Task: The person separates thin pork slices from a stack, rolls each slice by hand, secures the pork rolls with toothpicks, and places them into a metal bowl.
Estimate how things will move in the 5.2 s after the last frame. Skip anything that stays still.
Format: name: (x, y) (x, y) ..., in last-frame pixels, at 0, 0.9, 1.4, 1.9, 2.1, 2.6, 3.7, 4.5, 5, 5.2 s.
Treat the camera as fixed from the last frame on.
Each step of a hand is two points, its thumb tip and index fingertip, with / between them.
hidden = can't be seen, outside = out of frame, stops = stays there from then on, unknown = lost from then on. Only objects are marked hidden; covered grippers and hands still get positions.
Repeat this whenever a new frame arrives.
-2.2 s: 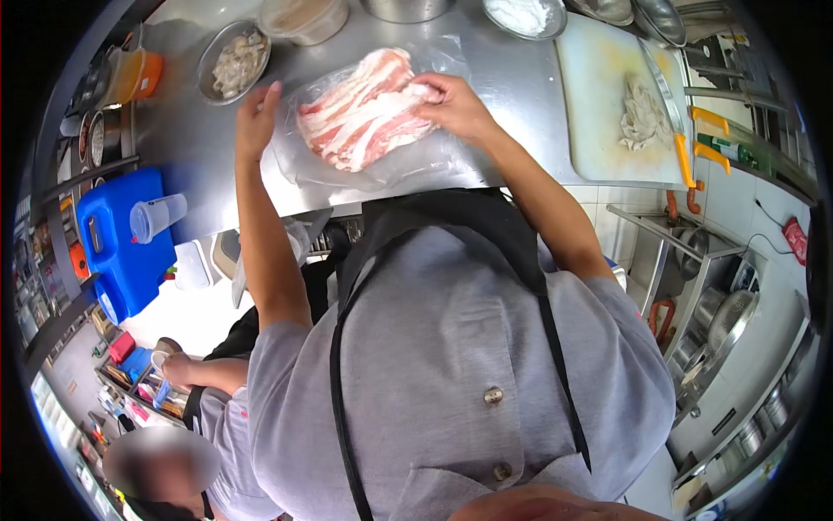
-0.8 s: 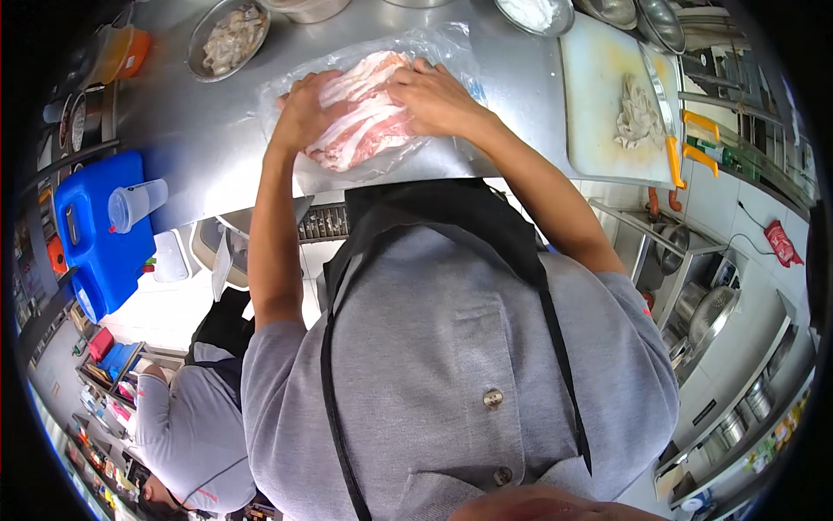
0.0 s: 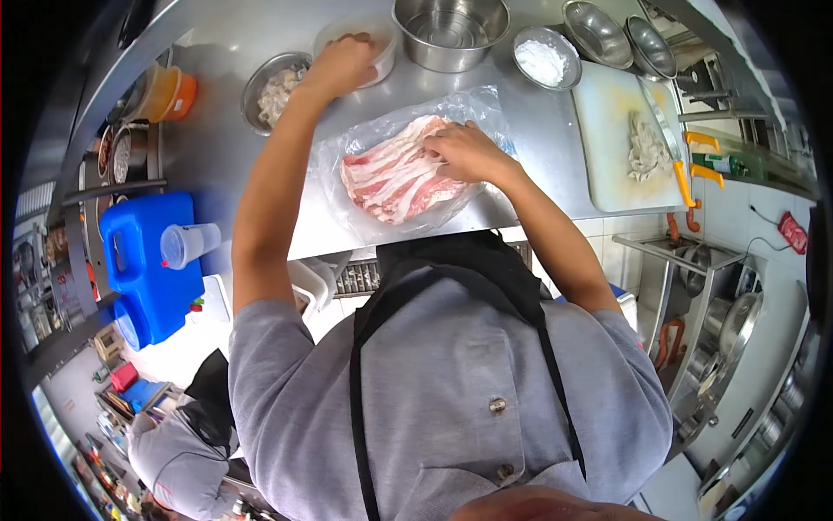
stack of raw pork slices: (401, 172) (405, 172) (405, 172) (410, 167) (409, 168) (368, 165) (387, 185) (302, 214) (297, 189) (297, 189)
clear plastic sheet: (423, 163) (423, 163) (423, 163) (423, 163) (423, 163) (453, 150) (434, 153) (363, 167) (416, 175) (416, 175)
round translucent plastic lid: (357, 43) (363, 40) (268, 12) (216, 130) (223, 132) stops
large deep steel bowl: (450, 29) (450, 29) (450, 29) (450, 29) (450, 29) (450, 29) (450, 29) (450, 29) (463, 12) (482, 6)
thin raw pork slice: hidden hidden hidden hidden hidden hidden (441, 206) (564, 177) (586, 190) (584, 185)
left hand: (368, 66)/(366, 54) (355, 61)/(345, 49) (243, 21)/(242, 15) (193, 157)/(184, 164) (345, 129)/(335, 115) (395, 156)/(395, 104) (364, 166)/(357, 133) (264, 187)/(248, 159) (473, 50)/(469, 35) (500, 41)/(493, 24)
right hand: (448, 168)/(435, 157) (390, 87)/(376, 68) (400, 71)/(390, 61) (469, 167)/(455, 146) (467, 176)/(449, 157) (413, 175)/(406, 171) (469, 207)/(476, 203) (546, 136)/(545, 121) (545, 151)/(543, 135) (544, 149)/(539, 133)

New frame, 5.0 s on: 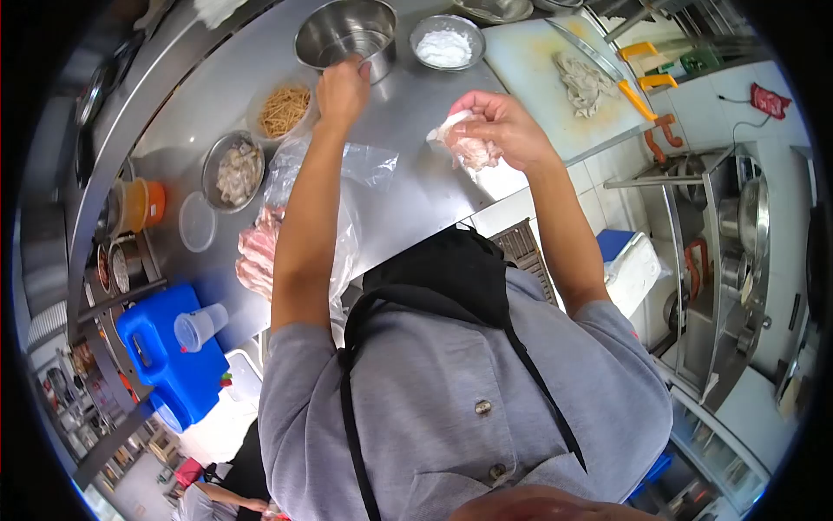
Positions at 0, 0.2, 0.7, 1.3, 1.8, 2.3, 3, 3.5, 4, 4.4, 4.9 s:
large deep steel bowl: (346, 39) (357, 27) (375, 47) stops
thin raw pork slice: hidden hidden hidden hidden hidden (419, 122) (370, 157) (398, 135) (415, 131) (422, 137) (435, 161)
thin raw pork slice: (469, 143) (472, 140) (452, 109) (431, 126) (425, 129) (424, 135) (508, 98) (508, 98) (508, 98) (508, 98) (499, 103)
left hand: (370, 68)/(362, 57) (390, 48)/(379, 36) (404, 122)/(409, 125) (425, 130)/(430, 130) (417, 128)/(409, 122) (392, 155)/(388, 141) (342, 167)/(340, 162) (354, 130)/(356, 126) (386, 141)/(396, 123) (408, 168)/(418, 139) (401, 135)/(398, 110)
right hand: (455, 128)/(449, 114) (458, 127)/(450, 114) (495, 96)/(489, 78) (432, 144)/(434, 128) (429, 156)/(435, 136) (456, 126)/(450, 138) (450, 126)/(454, 112) (438, 150)/(434, 147) (443, 174)/(439, 165) (461, 193)/(451, 181) (531, 101)/(537, 99)

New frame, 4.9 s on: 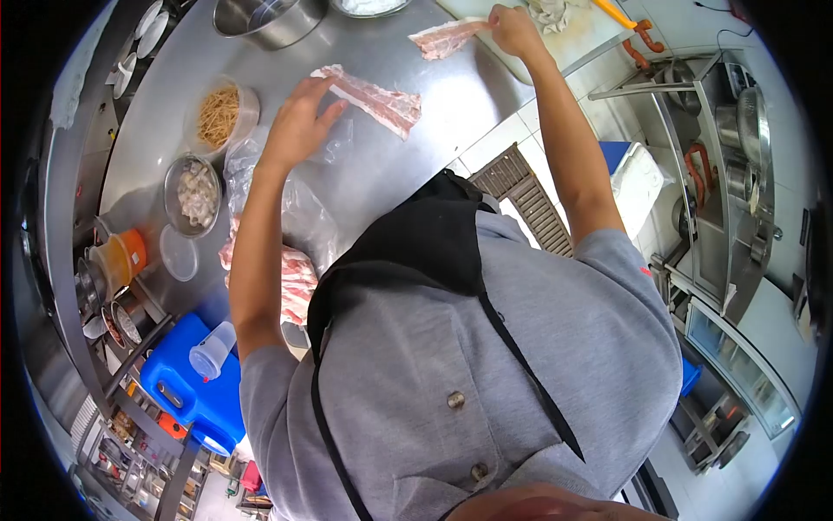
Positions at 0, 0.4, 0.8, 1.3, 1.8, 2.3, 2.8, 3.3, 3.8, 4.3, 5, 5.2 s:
thin raw pork slice: (449, 36) (443, 42) (411, 78) (387, 98) (367, 91) (362, 97) (375, 105) (380, 105) (377, 108) (364, 98) (358, 92) (325, 79)
left hand: (344, 102)/(334, 76) (446, 61)/(435, 30) (409, 47)/(417, 45) (340, 98)/(349, 78) (322, 66)/(329, 59) (314, 85)/(324, 77) (366, 108)/(366, 78) (374, 97)/(389, 83) (353, 111)/(378, 93) (297, 96)/(320, 62) (247, 242)/(229, 216) (237, 295)/(221, 283)
right hand: (488, 26)/(494, 22) (469, 29)/(459, 26) (432, 86)/(413, 61) (425, 99)/(420, 95) (404, 90)/(395, 81) (407, 125)/(400, 121) (411, 132)/(407, 120) (411, 109)/(411, 99) (418, 148)/(406, 136) (427, 150)/(402, 134) (405, 124)/(375, 114) (281, 125)/(262, 127)

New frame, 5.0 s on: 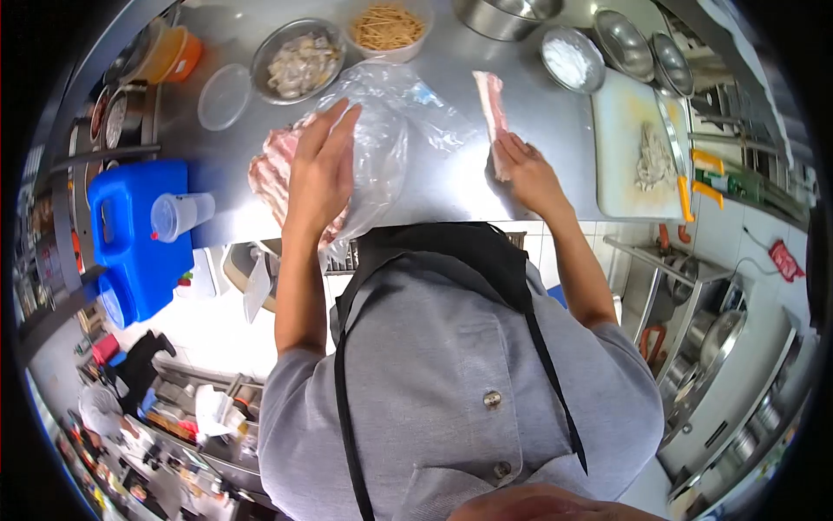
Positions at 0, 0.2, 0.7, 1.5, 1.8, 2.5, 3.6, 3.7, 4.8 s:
thin raw pork slice: (493, 115) (487, 86) (487, 86) (487, 86) (487, 86) (487, 86) (487, 86) (487, 86) (499, 127)
small pale piece of filling: hidden hidden hidden hidden (317, 52) (565, 65) (573, 63) (568, 65) (509, 168)
left hand: (347, 147)/(362, 112) (283, 183)/(280, 158) (258, 242)/(247, 226) (291, 202)/(281, 183) (293, 223)/(283, 208) (325, 185)/(318, 164) (348, 186)/(342, 166) (359, 191)/(353, 171) (500, 178)/(506, 162)
right hand: (513, 169)/(500, 144) (452, 90)/(437, 75) (287, 71)/(288, 62) (319, 71)/(309, 67) (320, 63)/(311, 52) (566, 72)/(562, 57) (566, 69)/(565, 54) (563, 74)/(563, 60) (512, 164)/(504, 153)

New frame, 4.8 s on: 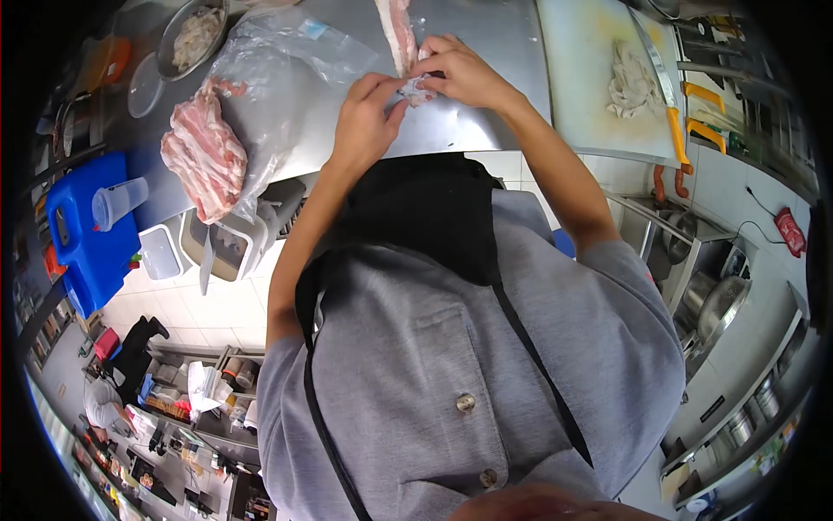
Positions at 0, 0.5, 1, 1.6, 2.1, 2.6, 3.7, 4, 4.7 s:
thin raw pork slice: (404, 46) (404, 46) (402, 43) (401, 41) (401, 36) (398, 32) (397, 25) (397, 28) (394, 11)
left hand: (401, 102)/(405, 81) (399, 96)/(410, 78) (412, 85)/(407, 69) (401, 78)/(405, 69) (412, 86)/(416, 75) (401, 69)/(400, 57) (396, 50)/(398, 29) (393, 39)/(392, 19) (387, 15)/outside
right hand: (423, 86)/(411, 73) (434, 104)/(430, 100) (425, 73)/(415, 64) (423, 83)/(420, 77) (422, 68)/(414, 60) (421, 74)/(408, 58) (411, 44)/(402, 28) (412, 44)/(398, 28) (401, 12)/(400, 1)

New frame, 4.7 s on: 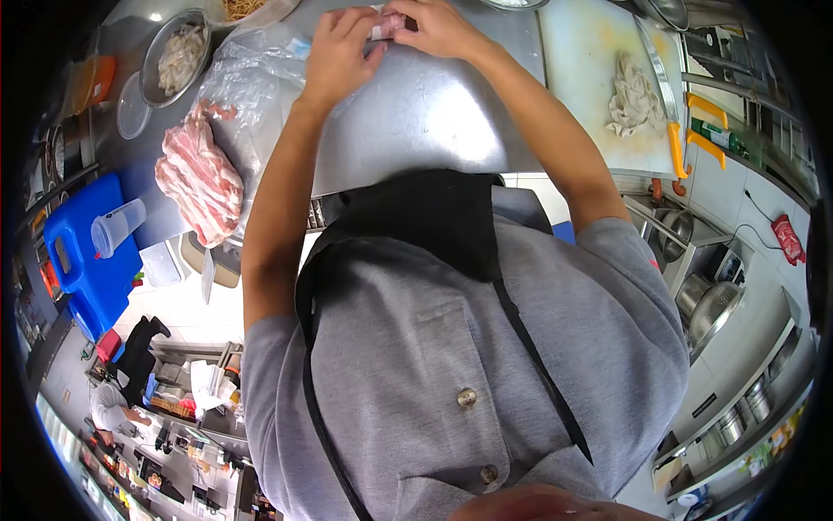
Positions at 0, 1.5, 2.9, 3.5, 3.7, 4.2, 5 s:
thin raw pork slice: (387, 25) (320, 32) (251, 78) (265, 71) (263, 71) (271, 66) (288, 56)
wooden toothpick: hidden outside (239, 60) (260, 67) (260, 69) hidden hidden
left hand: (379, 36)/(387, 13) (294, 29)/(325, 20) (268, 78)/(269, 59) (279, 65)/(280, 51) (273, 64)/(284, 48) (282, 66)/(288, 49) (305, 63)/(303, 43)
right hand: (394, 30)/(392, 17) outside (237, 59)/(241, 44) (266, 67)/(270, 51) (264, 68)/(267, 52) (287, 66)/(281, 59) (311, 60)/(302, 49)

